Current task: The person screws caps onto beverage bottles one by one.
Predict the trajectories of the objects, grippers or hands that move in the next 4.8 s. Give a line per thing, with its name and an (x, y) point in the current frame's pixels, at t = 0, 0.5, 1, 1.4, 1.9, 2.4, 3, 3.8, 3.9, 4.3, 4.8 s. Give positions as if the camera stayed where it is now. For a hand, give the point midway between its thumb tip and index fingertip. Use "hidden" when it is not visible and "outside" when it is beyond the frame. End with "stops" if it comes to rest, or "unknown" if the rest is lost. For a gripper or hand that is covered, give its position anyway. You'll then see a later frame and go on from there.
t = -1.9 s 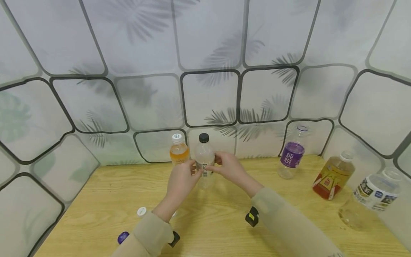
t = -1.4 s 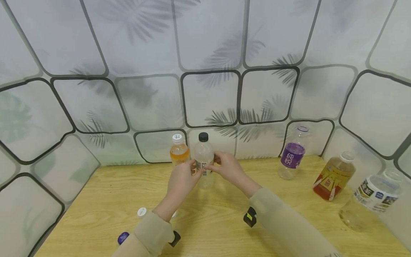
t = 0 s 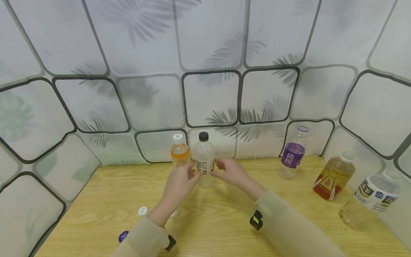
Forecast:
left hand: (200, 169) (195, 184) (188, 191) (178, 195) (170, 195) (159, 200) (147, 210) (134, 219) (133, 220) (128, 231) (124, 238)
right hand: (211, 166) (221, 175) (230, 182) (239, 186) (253, 186) (269, 190) (284, 185) (300, 171) (299, 171) (297, 164) (297, 153)

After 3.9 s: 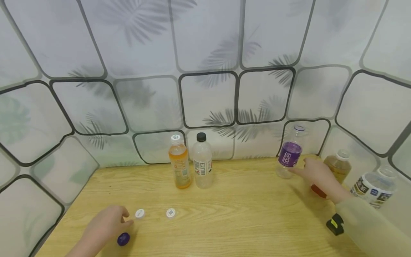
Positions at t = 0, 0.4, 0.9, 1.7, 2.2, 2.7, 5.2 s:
clear bottle with purple label: (290, 153) (290, 153) (290, 153) (289, 152) (288, 152) (286, 152) (239, 169)
left hand: (131, 222) (127, 233) (122, 239) (125, 237) stops
right hand: (296, 170) (294, 163) (294, 153) (292, 145) (289, 147) (288, 148) (237, 165)

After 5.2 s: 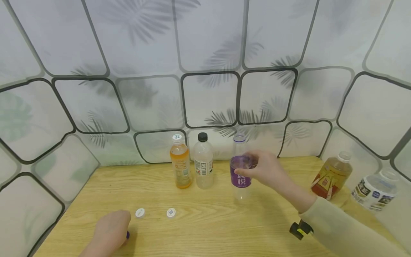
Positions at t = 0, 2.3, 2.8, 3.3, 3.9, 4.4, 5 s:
clear bottle with purple label: (241, 170) (222, 194) stops
purple bottle cap: (127, 235) (128, 235) (128, 235) (130, 228) (142, 214) (157, 204) (170, 194)
left hand: (125, 235) (123, 233) (125, 235) (128, 224) (140, 215) (154, 205) (167, 196)
right hand: (238, 165) (221, 190) stops

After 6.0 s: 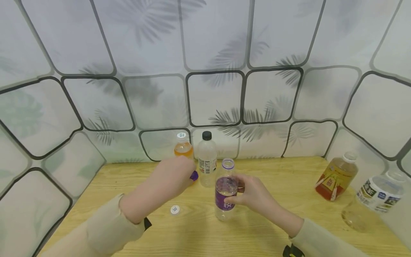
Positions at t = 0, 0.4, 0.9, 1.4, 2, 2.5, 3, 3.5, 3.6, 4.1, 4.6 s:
purple bottle cap: (194, 176) (207, 167) (221, 161) (230, 161) stops
left hand: (191, 180) (203, 174) (218, 167) (226, 166) (227, 165) (229, 165) (231, 166) (233, 161) (233, 162) (232, 166) (234, 167)

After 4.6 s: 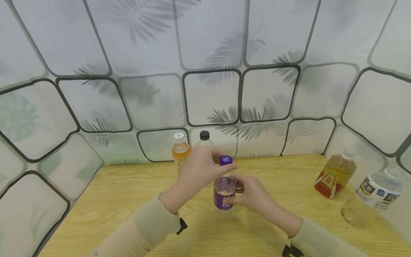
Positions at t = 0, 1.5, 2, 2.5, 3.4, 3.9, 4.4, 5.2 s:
clear bottle with purple label: (224, 191) (225, 191) (224, 190) (224, 191) (224, 191) (224, 190) (224, 190) (228, 177)
purple bottle cap: (225, 161) (226, 160) (226, 160) (225, 161) (224, 162) (226, 160) (226, 160) (231, 149)
left hand: (232, 166) (235, 166) (236, 161) (223, 166) (223, 190) (222, 192) (221, 193) (222, 179)
right hand: (223, 190) (224, 191) (224, 190) (225, 190) (224, 190) (225, 191) (225, 191) (228, 177)

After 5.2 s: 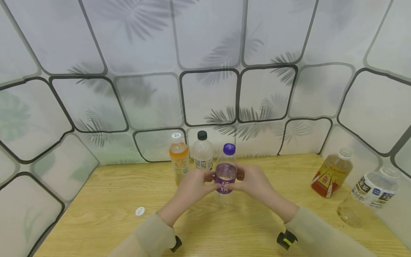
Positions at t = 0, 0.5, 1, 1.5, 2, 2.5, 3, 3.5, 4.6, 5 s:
clear bottle with purple label: (225, 177) (225, 168) (225, 163) stops
purple bottle cap: (229, 149) (228, 140) (228, 136) (226, 136) stops
left hand: (220, 180) (218, 173) (218, 170) (220, 171) (220, 170) (220, 170) (220, 169) (220, 170) (206, 184) (192, 188)
right hand: (225, 177) (226, 170) (226, 166) (226, 165) (225, 162) (225, 162) (225, 161) (224, 163) (239, 175) (248, 180)

